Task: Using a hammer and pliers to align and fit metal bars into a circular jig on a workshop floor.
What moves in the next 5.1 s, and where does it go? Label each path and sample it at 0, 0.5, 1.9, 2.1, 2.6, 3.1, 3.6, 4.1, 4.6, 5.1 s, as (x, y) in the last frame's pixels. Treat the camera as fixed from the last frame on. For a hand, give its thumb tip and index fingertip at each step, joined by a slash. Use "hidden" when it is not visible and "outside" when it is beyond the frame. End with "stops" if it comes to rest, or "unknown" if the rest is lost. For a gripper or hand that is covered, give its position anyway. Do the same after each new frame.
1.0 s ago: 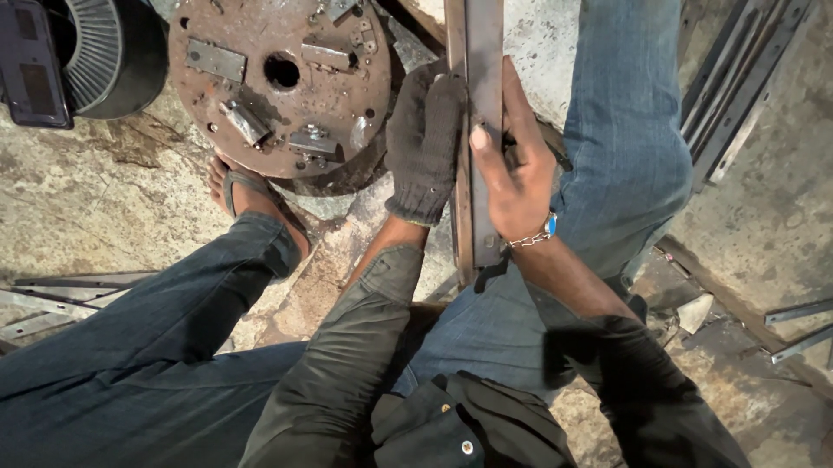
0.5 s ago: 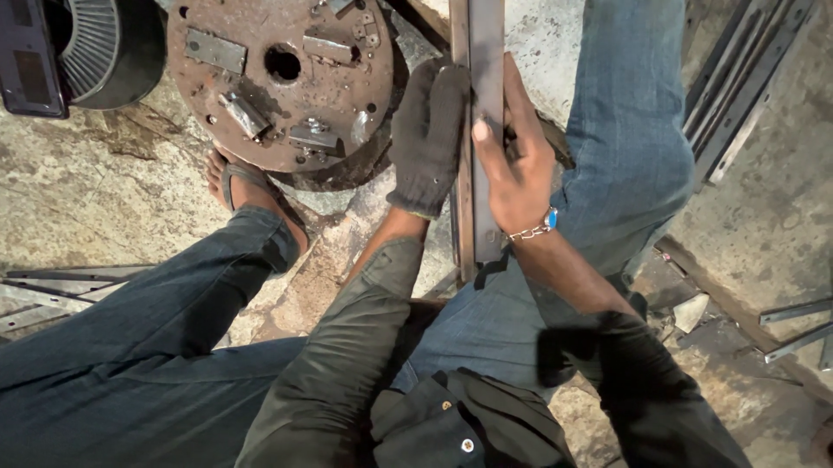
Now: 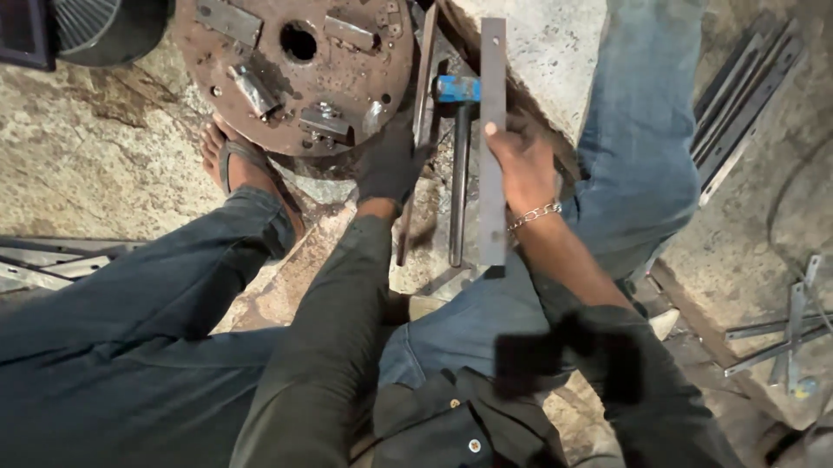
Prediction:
gray flat metal bar with holes: (493, 143) (427, 91) (347, 71) (347, 69) (336, 92) (334, 91) (338, 79) (360, 72) (357, 96) (349, 96)
rusty flat metal bar: (420, 130) (400, 147) (396, 173) stops
blue-headed hammer: (461, 149) (461, 149) (473, 103) (448, 66) (378, 81) (408, 78) (392, 76) (407, 60) (401, 74) (391, 74)
left hand: (430, 145)/(407, 125) (374, 110)/(360, 119) (329, 119)/(330, 119) (331, 115)/(328, 115) (322, 139)/(319, 142) (311, 145)/(309, 127) (331, 123)/(332, 120) (348, 110)/(345, 108) (342, 140)/(341, 141) (321, 148)/(316, 129)
right hand: (490, 129)/(491, 125) (417, 101)/(432, 82) (455, 122)/(478, 130) (433, 92)/(446, 102) (360, 105)/(398, 96) (388, 105)/(410, 101) (382, 106)/(404, 93) (397, 89)/(424, 74) (394, 99)/(421, 113) (388, 96)/(420, 106)

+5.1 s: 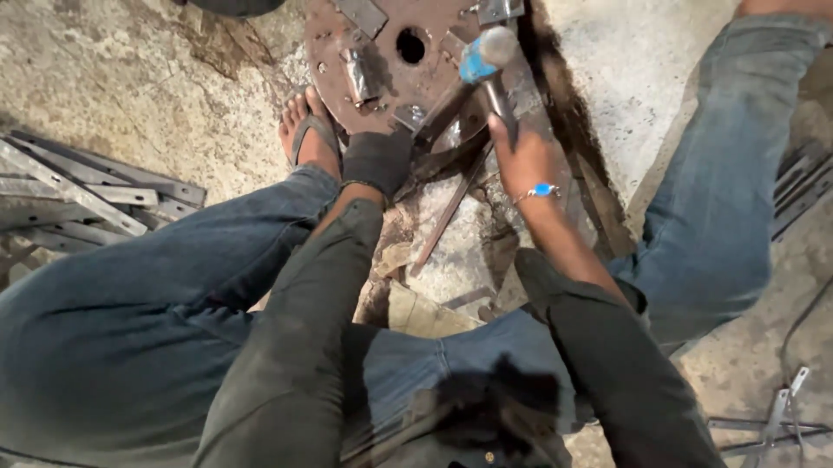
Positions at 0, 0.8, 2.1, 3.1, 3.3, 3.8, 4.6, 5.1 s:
gray flat metal bar with holes: (445, 104) (473, 72) (452, 92) (458, 93) (453, 103) (457, 98) (471, 80) (449, 91)
blue-headed hammer: (498, 99) (561, 95) (518, 95) (531, 98) (506, 102) (504, 97) (546, 80) (535, 83)
left hand: (401, 144)/(400, 124) (440, 108)/(437, 107) (425, 140)/(417, 140) (430, 133)/(424, 133) (421, 135)/(411, 142) (428, 138)/(421, 134) (445, 133)/(433, 122) (408, 130)/(398, 132)
right hand: (492, 120)/(514, 138) (541, 117)/(549, 128) (508, 123)/(522, 123) (520, 121)/(538, 132) (501, 124)/(517, 146) (499, 121)/(517, 141) (535, 106)/(540, 119) (519, 106)/(540, 105)

